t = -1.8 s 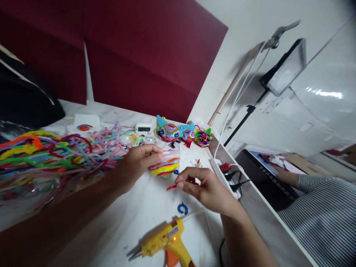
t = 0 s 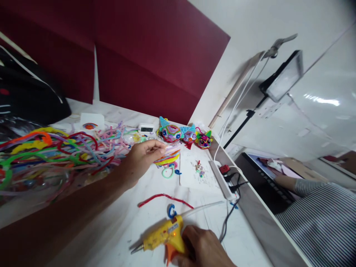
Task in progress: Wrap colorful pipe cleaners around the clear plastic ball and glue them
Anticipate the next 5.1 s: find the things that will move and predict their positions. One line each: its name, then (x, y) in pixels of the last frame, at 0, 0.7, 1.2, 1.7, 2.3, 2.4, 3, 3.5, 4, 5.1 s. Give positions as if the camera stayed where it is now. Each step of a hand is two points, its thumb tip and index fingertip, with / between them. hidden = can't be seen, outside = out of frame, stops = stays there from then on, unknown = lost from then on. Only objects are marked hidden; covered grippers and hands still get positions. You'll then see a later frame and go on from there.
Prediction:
yellow hot glue gun: (167, 233) (192, 209) (219, 184) (206, 184) (205, 184) (206, 184) (204, 184) (204, 184) (205, 185) (210, 178)
left hand: (168, 150)/(167, 150) (170, 151)/(168, 153) (170, 152)/(171, 156) (169, 153)/(171, 157) (171, 155)/(173, 160) (171, 156)/(173, 160) (171, 156)/(173, 159) (171, 156)/(173, 159) (171, 156)/(173, 159) (169, 154)/(170, 157)

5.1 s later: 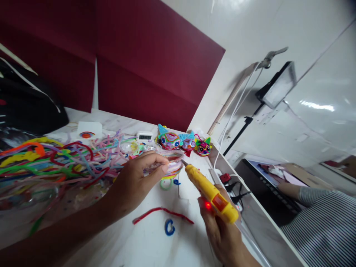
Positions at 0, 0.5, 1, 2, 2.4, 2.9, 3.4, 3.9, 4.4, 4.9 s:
clear plastic ball wrapped in colorful pipe cleaners: (171, 165) (172, 165) (174, 166) (168, 162) (166, 162) (168, 165) (171, 172) stops
red pipe cleaner: (163, 209) (163, 209) (163, 209) (163, 209) (149, 213) (179, 183) (184, 172) (183, 172) stops
yellow hot glue gun: (210, 194) (213, 189) (221, 186) (169, 261) stops
left hand: (167, 166)/(168, 169) (168, 164)/(169, 169) (169, 164)/(169, 168) (166, 160)/(167, 161) (165, 159)/(165, 160) (167, 162)/(167, 167) (171, 169)/(172, 174) (170, 169)/(172, 174) (171, 169)/(172, 175) (169, 170)/(169, 177)
right hand: (203, 202)/(200, 199) (203, 199)/(203, 191) (211, 195)/(207, 191) (179, 236)/(173, 237) (151, 211)/(152, 213) (187, 184)/(184, 187) (191, 175)/(189, 177) (190, 176)/(186, 177) (188, 175)/(185, 176) (187, 177)/(183, 178)

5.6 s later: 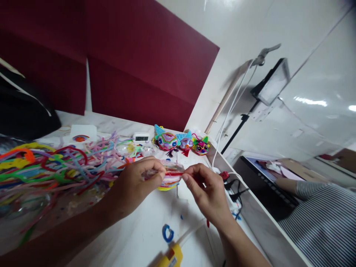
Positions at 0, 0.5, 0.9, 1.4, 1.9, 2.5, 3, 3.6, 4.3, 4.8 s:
clear plastic ball wrapped in colorful pipe cleaners: (169, 177) (172, 177) (172, 177) (177, 179) (177, 187) (177, 193) (175, 200) (178, 199) (184, 204) (187, 208)
red pipe cleaner: (179, 174) (184, 175) (186, 175) (192, 179) (192, 184) (192, 186) (192, 191) (195, 188) (201, 192) (205, 197)
left hand: (163, 173)/(163, 179) (162, 173)/(161, 179) (162, 170)/(160, 175) (168, 172)/(166, 176) (171, 179)/(168, 177) (169, 182)/(169, 178) (169, 188)/(166, 184) (170, 189)/(168, 184) (175, 193)/(173, 187) (179, 197)/(177, 192)
right hand: (184, 175)/(185, 180) (183, 176)/(189, 172) (187, 180)/(191, 170) (195, 183)/(196, 172) (192, 190)/(192, 181) (194, 196)/(195, 188) (193, 201)/(193, 193) (196, 192)/(196, 190) (205, 198)/(202, 191) (208, 202)/(205, 195)

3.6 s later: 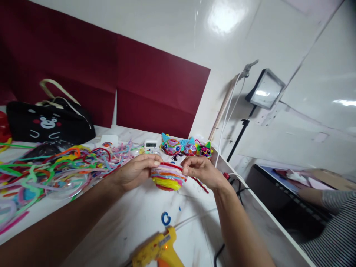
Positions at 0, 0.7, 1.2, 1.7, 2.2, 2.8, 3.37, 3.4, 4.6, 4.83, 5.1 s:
clear plastic ball wrapped in colorful pipe cleaners: (168, 176) (172, 180) (173, 181) (175, 182) (174, 183) (174, 182) (173, 181) (173, 181) (167, 177) stops
red pipe cleaner: (181, 168) (185, 171) (187, 173) (190, 173) (190, 174) (190, 174) (181, 175) (180, 175) (174, 172) (174, 171) (173, 169)
left hand: (161, 166)/(162, 165) (165, 170)/(165, 169) (167, 170)/(167, 170) (168, 171)/(167, 173) (165, 169)/(167, 172) (170, 171)/(168, 174) (165, 169)/(171, 169) (166, 169)/(172, 170) (166, 171)/(166, 176) (167, 169)/(166, 175) (167, 167)/(165, 174)
right hand: (181, 171)/(184, 173) (186, 174)/(188, 174) (188, 177)/(190, 176) (191, 177)/(192, 176) (192, 177)/(193, 177) (192, 177)/(192, 177) (179, 178)/(184, 178) (178, 178)/(183, 179) (181, 174)/(178, 175) (180, 169)/(180, 173) (178, 168)/(180, 171)

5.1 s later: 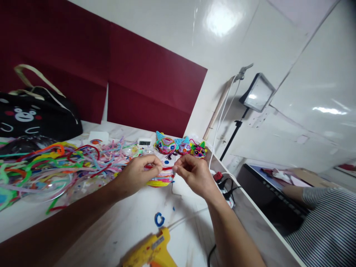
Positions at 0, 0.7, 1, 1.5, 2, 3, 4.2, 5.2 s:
left hand: (162, 167)/(160, 174) (160, 163)/(159, 169) (159, 164)/(157, 171) (156, 165)/(155, 172) (155, 166)/(154, 170) (157, 166)/(155, 167) (162, 164)/(157, 171) (166, 171)/(165, 175)
right hand: (173, 168)/(176, 171) (177, 164)/(181, 167) (176, 165)/(183, 165) (178, 168)/(183, 165) (180, 171)/(183, 170) (180, 170)/(182, 173) (179, 171)/(181, 173) (166, 173)/(167, 175)

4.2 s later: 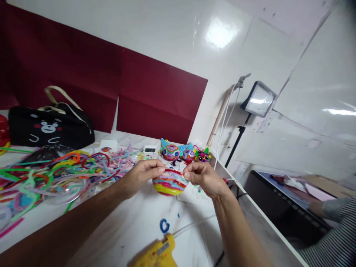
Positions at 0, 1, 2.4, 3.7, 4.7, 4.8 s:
red pipe cleaner: (176, 171) (171, 177) (174, 171) stops
left hand: (166, 169)/(162, 176) (170, 176)/(169, 179) (163, 169)/(161, 173) (162, 170)/(159, 171) (162, 174)/(162, 172) (162, 174)/(162, 173)
right hand: (182, 175)/(185, 178) (171, 178)/(172, 179) (178, 172)/(185, 174) (178, 177)/(179, 175) (180, 181)/(181, 176) (180, 181)/(182, 177)

